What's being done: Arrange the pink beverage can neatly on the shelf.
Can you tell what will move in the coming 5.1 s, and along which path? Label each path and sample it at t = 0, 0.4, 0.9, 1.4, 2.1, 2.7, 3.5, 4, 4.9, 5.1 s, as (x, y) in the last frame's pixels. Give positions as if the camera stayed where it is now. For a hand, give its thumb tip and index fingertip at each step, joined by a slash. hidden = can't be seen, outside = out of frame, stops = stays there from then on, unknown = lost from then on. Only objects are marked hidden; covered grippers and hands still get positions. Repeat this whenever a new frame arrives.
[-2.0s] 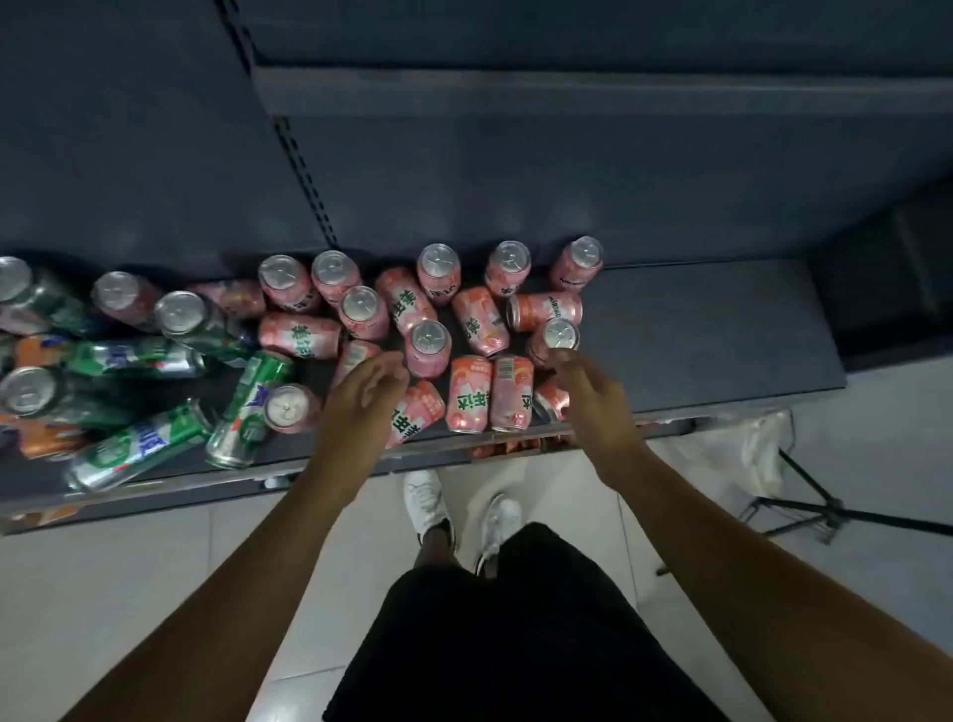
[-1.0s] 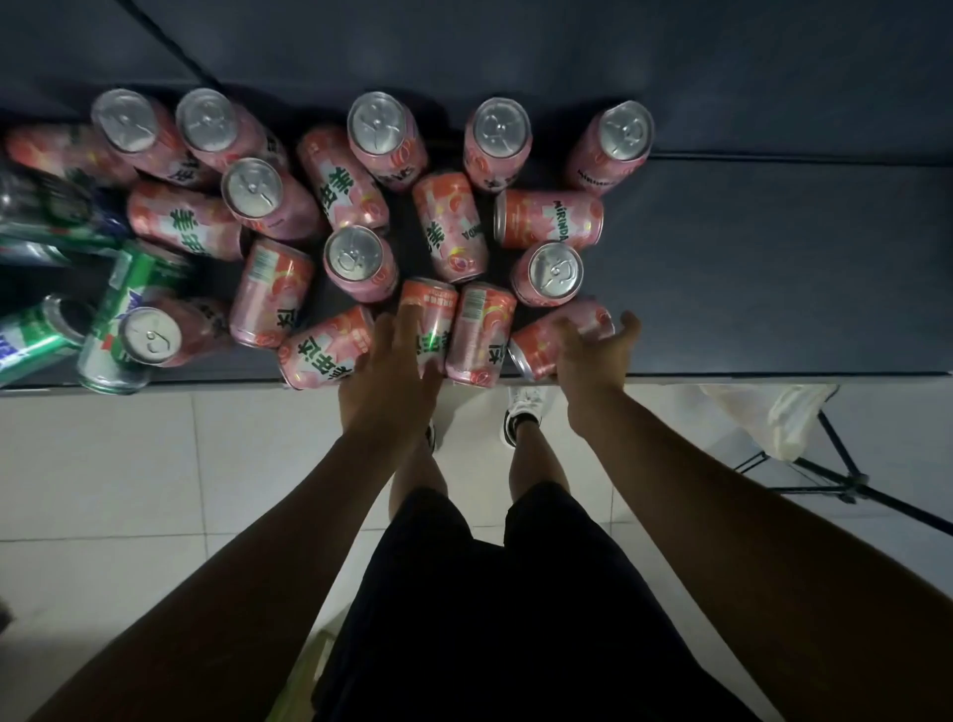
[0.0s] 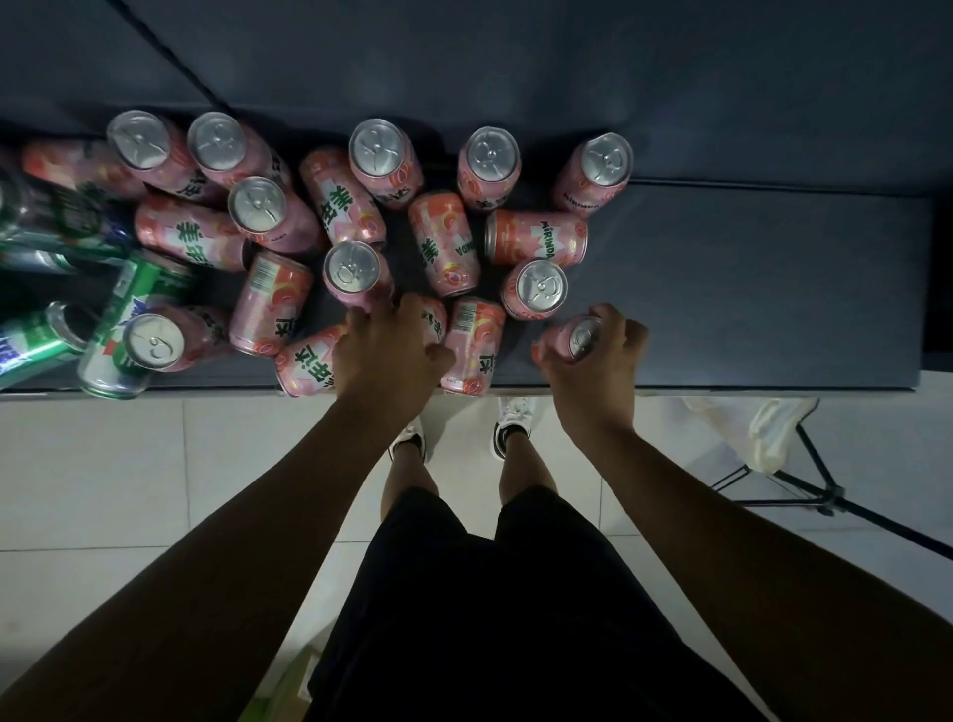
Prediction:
pink beverage can: (536, 237) (536, 237) (536, 237) (530, 232) (580, 261) (603, 281) (611, 278) stops
pink beverage can: (313, 362) (313, 362) (313, 362) (313, 362) (313, 362) (313, 362) (313, 362) (327, 355) (344, 372) (364, 366)
pink beverage can: (444, 243) (444, 243) (444, 243) (444, 243) (444, 243) (444, 243) (444, 243) (440, 229) (449, 251) (462, 254)
left hand: (438, 348)/(411, 313) (441, 333)/(430, 280) (468, 384)/(464, 342) (474, 403)/(485, 355) (478, 403)/(488, 352) (496, 378)/(512, 337) (385, 403)/(376, 345) (317, 416)/(316, 349) (357, 410)/(345, 347) (374, 399)/(368, 333)
right hand: (540, 349)/(591, 312) (533, 357)/(579, 318) (592, 283)/(599, 248) (562, 296)/(563, 210) (575, 308)/(598, 255) (591, 301)/(612, 253) (475, 271)/(478, 226) (427, 265)/(461, 243) (428, 264)/(461, 223) (454, 274)/(464, 202)

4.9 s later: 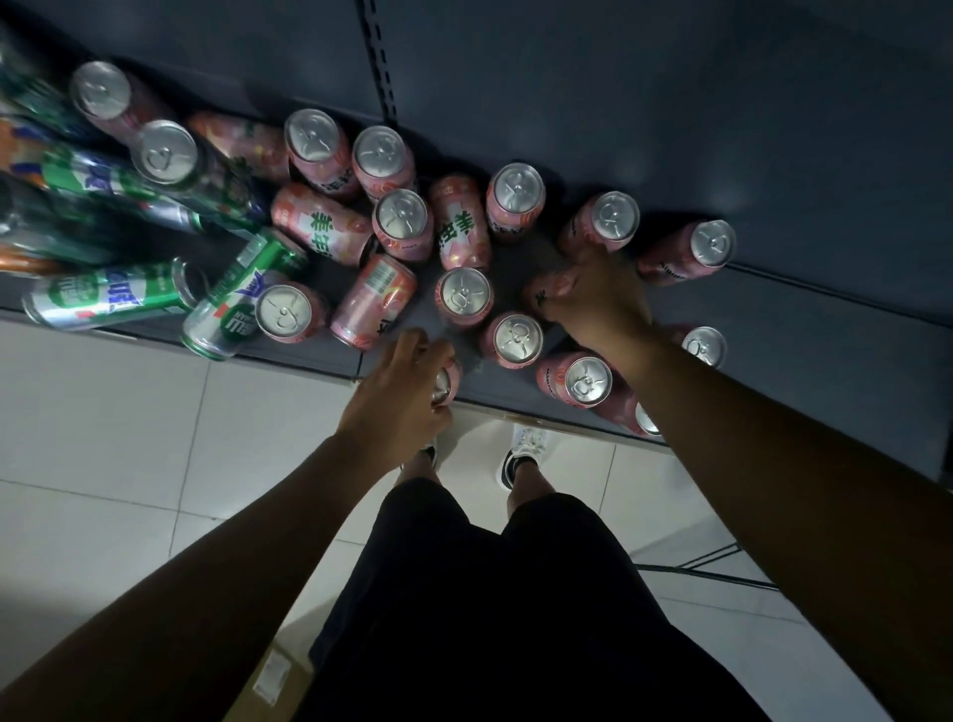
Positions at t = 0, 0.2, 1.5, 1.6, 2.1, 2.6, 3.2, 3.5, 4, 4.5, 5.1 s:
pink beverage can: (436, 381) (456, 380) (456, 371) stops
pink beverage can: (554, 292) (563, 297) hidden hidden (583, 294) stops
pink beverage can: (372, 301) (372, 301) (392, 289) (396, 290) (390, 300) (401, 333) (396, 326) stops
pink beverage can: (460, 223) (460, 223) (462, 219) (462, 213) (466, 213) (500, 253) (488, 240) (477, 241) stops
tall green can: (243, 293) (243, 293) (243, 293) (243, 293) (243, 293) (243, 293) (243, 293) (243, 293) (243, 293) (243, 293) (259, 267)
left hand: (439, 419)/(443, 359) (458, 412)/(467, 350) (399, 359)/(375, 273) (402, 355)/(374, 266) (396, 352)/(376, 269) (414, 354)/(397, 295) (363, 356)/(362, 302) (315, 372)/(301, 306) (237, 402)/(200, 330) (157, 343)/(142, 270) (228, 322)/(219, 272)
right hand: (536, 300)/(567, 269) (552, 313)/(574, 252) (444, 262)/(468, 258) (428, 251)/(464, 246) (430, 235)/(463, 246) (466, 252)/(539, 233) (459, 255)/(489, 261) (418, 296)/(440, 255) (360, 331)/(372, 271) (266, 270)/(295, 214) (312, 244)/(323, 212)

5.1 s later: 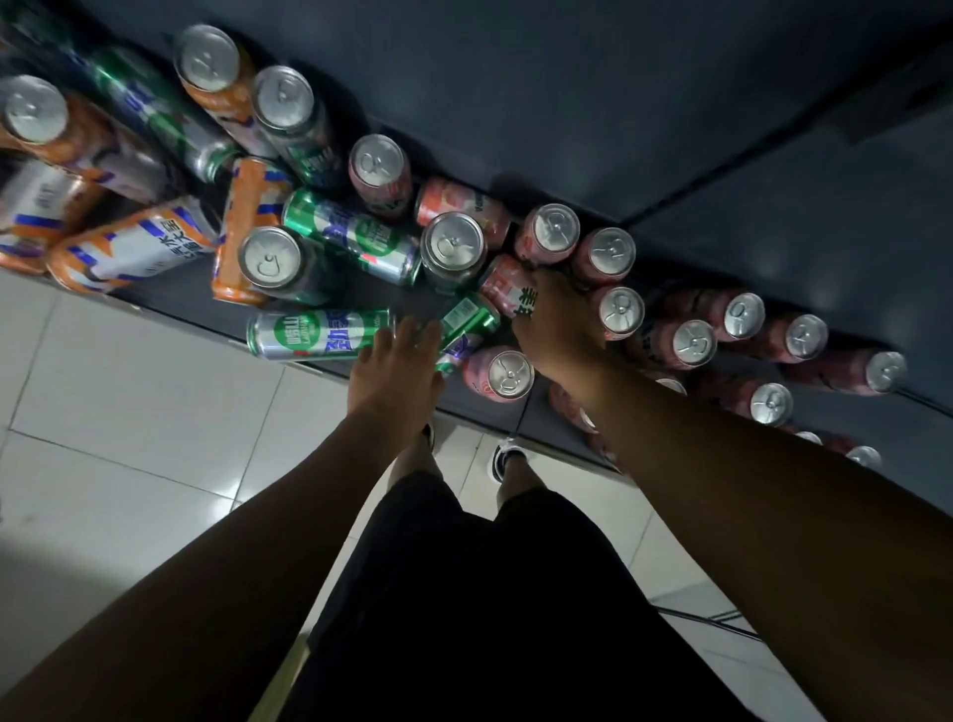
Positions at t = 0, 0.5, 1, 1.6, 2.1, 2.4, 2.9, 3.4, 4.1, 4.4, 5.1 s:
pink beverage can: (511, 287) (507, 286) (522, 305) (532, 277) (525, 290) stops
tall green can: (319, 333) (319, 333) (319, 333) (319, 333) (319, 333) (319, 331) (327, 338) (327, 338) (359, 335) (385, 320) (368, 321)
left hand: (433, 379)/(431, 330) (425, 398)/(432, 324) (466, 369)/(444, 321) (488, 315)/(457, 286) (341, 273)/(351, 300) (386, 288)/(385, 307) (397, 334)/(383, 316) (374, 374)/(383, 307) (387, 362)/(385, 295) (394, 348)/(372, 273) (368, 350)/(376, 299)
right hand: (524, 318)/(531, 286) (526, 323)/(541, 278) (518, 307)/(546, 262) (529, 263)/(536, 245) (485, 190)/(490, 173) (449, 192)/(468, 211) (466, 231)/(470, 208) (468, 220)/(464, 186) (474, 252)/(474, 214) (471, 243)/(468, 221) (465, 202)/(455, 184)

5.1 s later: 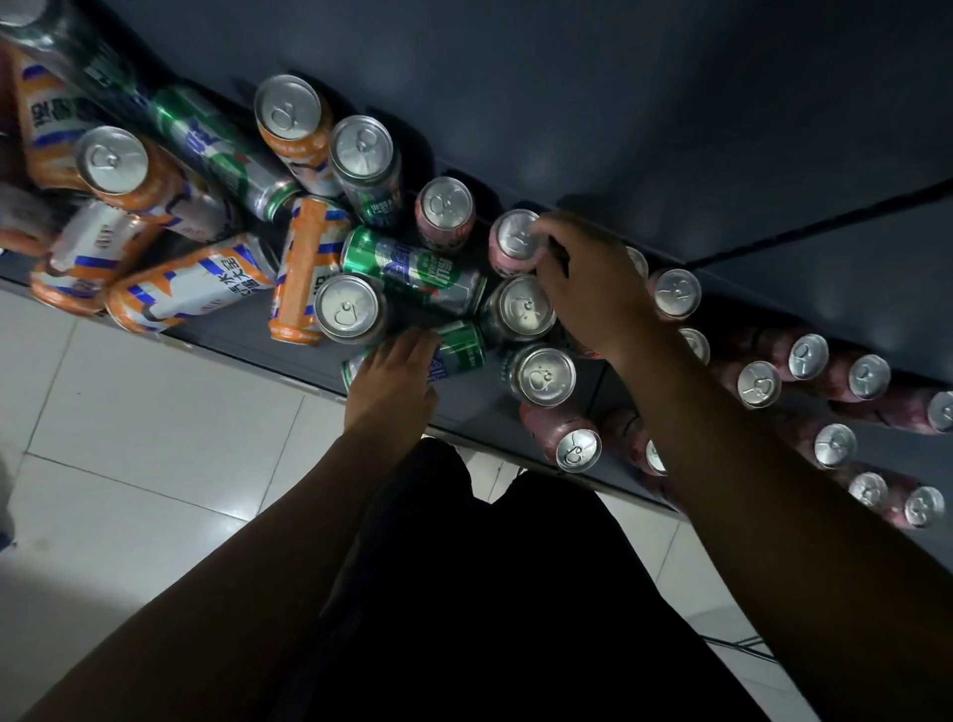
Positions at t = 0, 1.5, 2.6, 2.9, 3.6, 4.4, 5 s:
tall green can: (420, 357) (465, 394) (447, 394) stops
tall green can: (414, 269) (414, 269) (387, 260) (397, 265) (409, 268) (398, 262) (393, 241)
tall orange and white can: (308, 269) (308, 269) (308, 269) (307, 264) (322, 264) (280, 272) (276, 282)
left hand: (427, 390)/(436, 339) (474, 440)/(482, 370) (263, 330)/(259, 277) (291, 330)/(286, 277) (334, 343)/(305, 268) (290, 290)/(293, 251) (284, 303)/(281, 264)
right hand: (543, 250)/(529, 231) (521, 349)/(524, 285) (390, 260)/(414, 224) (401, 287)/(424, 250) (457, 324)/(474, 264) (422, 308)/(441, 232) (382, 262)/(394, 215)

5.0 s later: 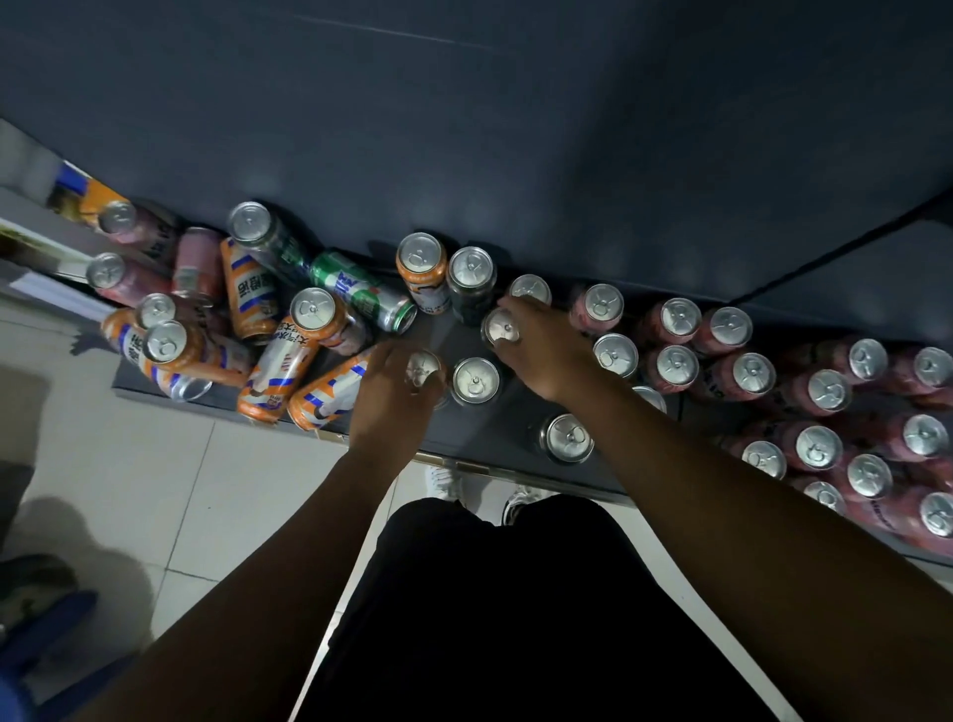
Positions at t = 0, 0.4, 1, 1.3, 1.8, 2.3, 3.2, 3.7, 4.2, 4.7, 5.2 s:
tall orange and white can: (277, 369) (277, 369) (277, 369) (273, 364) (291, 362) (296, 355) (273, 377) (308, 376) (303, 364) (294, 364) (294, 364)
tall orange and white can: (331, 392) (331, 392) (331, 392) (332, 387) (361, 387) (376, 382) (347, 376) (360, 370) stops
tall orange and white can: (250, 289) (250, 289) (250, 289) (250, 289) (250, 289) (250, 289) (250, 289) (250, 289) (250, 289) (250, 289) (241, 259)
left hand: (433, 383)/(428, 356) (411, 378)/(394, 356) (253, 378)/(248, 357) (256, 405)/(248, 383) (273, 430)/(262, 384) (291, 406)/(255, 363) (283, 396)/(272, 355) (312, 403)/(312, 355) (306, 382)/(307, 350) (239, 305)/(252, 279) (243, 303)/(248, 277)
right hand: (499, 342)/(500, 308) (486, 287)/(484, 267) (309, 329)/(315, 312) (315, 387)/(327, 365) (335, 392)/(393, 365) (325, 445)/(321, 394) (316, 393)/(344, 355) (346, 398)/(367, 351) (322, 339)/(340, 304) (329, 276)/(350, 254) (311, 282)/(336, 263)

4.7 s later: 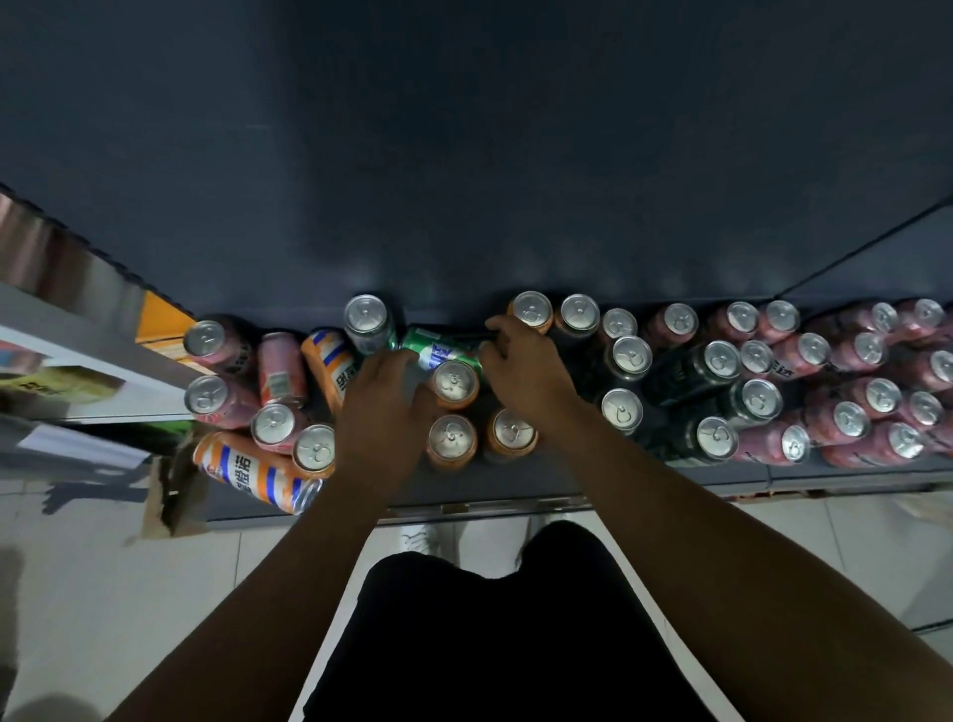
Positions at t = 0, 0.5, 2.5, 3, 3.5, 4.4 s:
tall green can: (444, 351) (432, 343) (435, 346) (452, 334) (446, 326) (428, 324)
tall orange and white can: (331, 365) (329, 354) (336, 369) (342, 374) (349, 380) (401, 398)
left hand: (421, 390)/(416, 364) (396, 390)/(386, 366) (373, 390)/(308, 348) unknown
right hand: (485, 345)/(487, 322) (445, 356)/(449, 336) (443, 347)/(442, 318) (439, 330)/(443, 310) (434, 336)/(432, 312) (422, 329)/(416, 307)

